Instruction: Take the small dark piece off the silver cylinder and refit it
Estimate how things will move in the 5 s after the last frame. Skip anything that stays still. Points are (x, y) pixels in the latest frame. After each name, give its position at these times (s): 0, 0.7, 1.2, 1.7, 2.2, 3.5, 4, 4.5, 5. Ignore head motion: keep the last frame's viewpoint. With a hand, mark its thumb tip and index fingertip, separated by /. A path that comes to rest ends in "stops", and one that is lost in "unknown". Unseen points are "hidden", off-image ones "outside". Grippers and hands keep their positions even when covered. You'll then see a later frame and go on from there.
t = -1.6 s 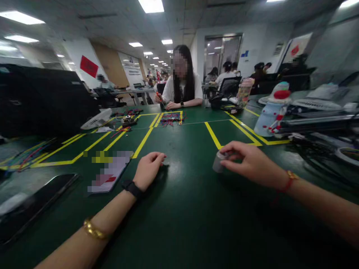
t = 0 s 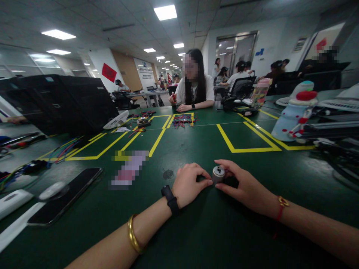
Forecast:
silver cylinder: (218, 176) (307, 157) (310, 154) (310, 154) (310, 154) (309, 154) (221, 172) (219, 175) (217, 175)
left hand: (212, 182)/(211, 179) (175, 153)/(176, 156) (176, 155)/(177, 158) (177, 156)/(178, 158) (177, 156)/(178, 159) (178, 155)/(178, 159) (178, 156)/(178, 159) (213, 168)/(218, 168) (207, 165)/(209, 167)
right hand: (221, 185)/(215, 164) (299, 150)/(308, 149) (233, 173)/(227, 160) (234, 164)/(230, 165) (308, 138)/(314, 141) (306, 151)/(310, 147) (225, 174)/(216, 163) (218, 184)/(216, 163) (218, 184)/(213, 165)

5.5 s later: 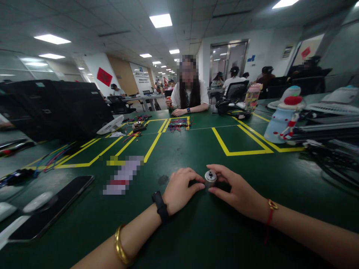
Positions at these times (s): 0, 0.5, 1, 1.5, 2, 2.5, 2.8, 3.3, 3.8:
silver cylinder: (210, 179) (254, 154) (276, 155) (295, 156) (295, 156) (295, 156) (295, 156) (277, 150) (208, 180)
small dark piece: hidden (203, 186) (203, 186) hidden hidden hidden hidden hidden (207, 173)
left hand: (204, 185)/(206, 183) (171, 158)/(173, 161) (169, 158)/(171, 161) (169, 159)/(171, 162) (170, 159)/(171, 162) (170, 159)/(171, 162) (170, 160)/(172, 163) (170, 159)/(172, 162) (178, 161)/(179, 162)
right hand: (214, 191)/(208, 169) (250, 157)/(254, 147) (265, 150)/(270, 144) (225, 169)/(221, 170) (295, 144)/(295, 146) (297, 148)/(303, 149) (301, 147)/(300, 148) (279, 149)/(283, 145) (211, 186)/(205, 173)

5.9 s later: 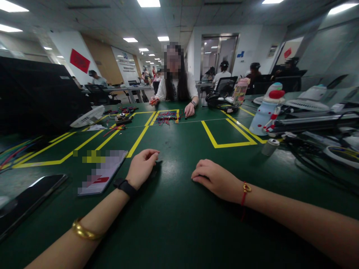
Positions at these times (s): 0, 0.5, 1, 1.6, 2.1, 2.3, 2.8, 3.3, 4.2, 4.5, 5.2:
silver cylinder: (270, 147) (270, 147) (270, 147) (270, 147) (262, 144) (224, 148) (197, 173) (198, 174) (200, 174) (250, 141) (275, 146)
small dark piece: hidden hidden hidden hidden hidden hidden (196, 167) (198, 167) (194, 176) (193, 179) hidden
left hand: (159, 154)/(159, 154) (158, 155)/(160, 154) (160, 155)/(160, 154) (160, 155)/(160, 154) (160, 155)/(161, 154) (161, 155)/(161, 155) (180, 161)/(184, 158) (193, 162)/(197, 165) (193, 179)/(192, 174) (158, 150)/(159, 152) (158, 153)/(157, 153)
right hand: (196, 177)/(193, 178) (272, 136)/(272, 137) (269, 140)/(272, 140) (271, 140)/(276, 141) (261, 142)/(264, 136) (230, 147)/(225, 140) (199, 185)/(196, 163) (198, 184)/(193, 165) (199, 184)/(193, 165) (245, 150)/(248, 141) (195, 187)/(192, 179)

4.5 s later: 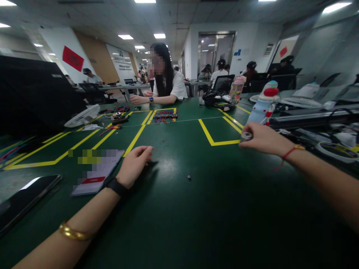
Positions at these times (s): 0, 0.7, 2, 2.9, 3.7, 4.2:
silver cylinder: (245, 139) (269, 143) (269, 143) (267, 143) (191, 174) (192, 172)
small dark piece: (189, 177) hidden hidden hidden (191, 167) hidden
left hand: (155, 149)/(155, 150) (155, 151)/(154, 152) (154, 153)/(154, 153) (154, 153)/(154, 153) (157, 152)/(158, 153) (193, 167)/(195, 168)
right hand: (241, 147)/(243, 138) (191, 184)/(188, 177) (270, 135)/(276, 134) (270, 140)/(272, 137) (194, 181)/(189, 167) (192, 182)/(190, 166)

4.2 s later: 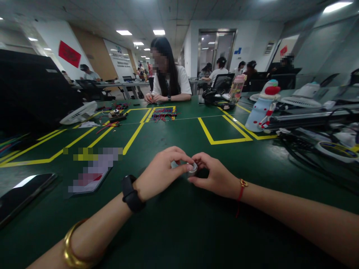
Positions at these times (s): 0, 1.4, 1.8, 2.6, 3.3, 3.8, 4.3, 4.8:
silver cylinder: (192, 171) (267, 139) (272, 144) stops
left hand: (193, 165)/(195, 166) (154, 148)/(157, 154) stops
right hand: (192, 181)/(189, 164) (261, 141)/(268, 135) (248, 141)/(252, 131) (272, 129)/(269, 129) (278, 134)/(278, 136) (277, 134)/(279, 137) (276, 137)/(278, 137) (273, 142)/(276, 138)

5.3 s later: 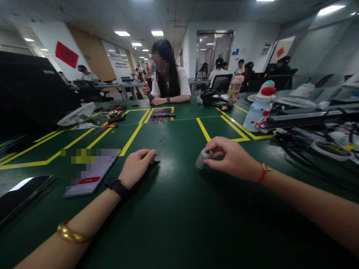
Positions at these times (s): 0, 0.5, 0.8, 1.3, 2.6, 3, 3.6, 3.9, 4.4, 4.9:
silver cylinder: (203, 159) (193, 170) (192, 171) (194, 168) (267, 140) (267, 140) (267, 140) (267, 140) (267, 140) (263, 138)
left hand: (156, 151)/(157, 156) (187, 162)/(190, 161) (193, 160)/(195, 160) (190, 174)/(190, 174) (150, 146)/(154, 152) stops
right hand: (210, 160)/(209, 151) (194, 181)/(193, 161) (194, 181)/(189, 161) (196, 179)/(192, 161) (188, 177)/(184, 173) (263, 129)/(265, 129) (268, 132)/(272, 132) (266, 133)/(273, 134) (272, 133)/(272, 133) (262, 136)/(266, 132)

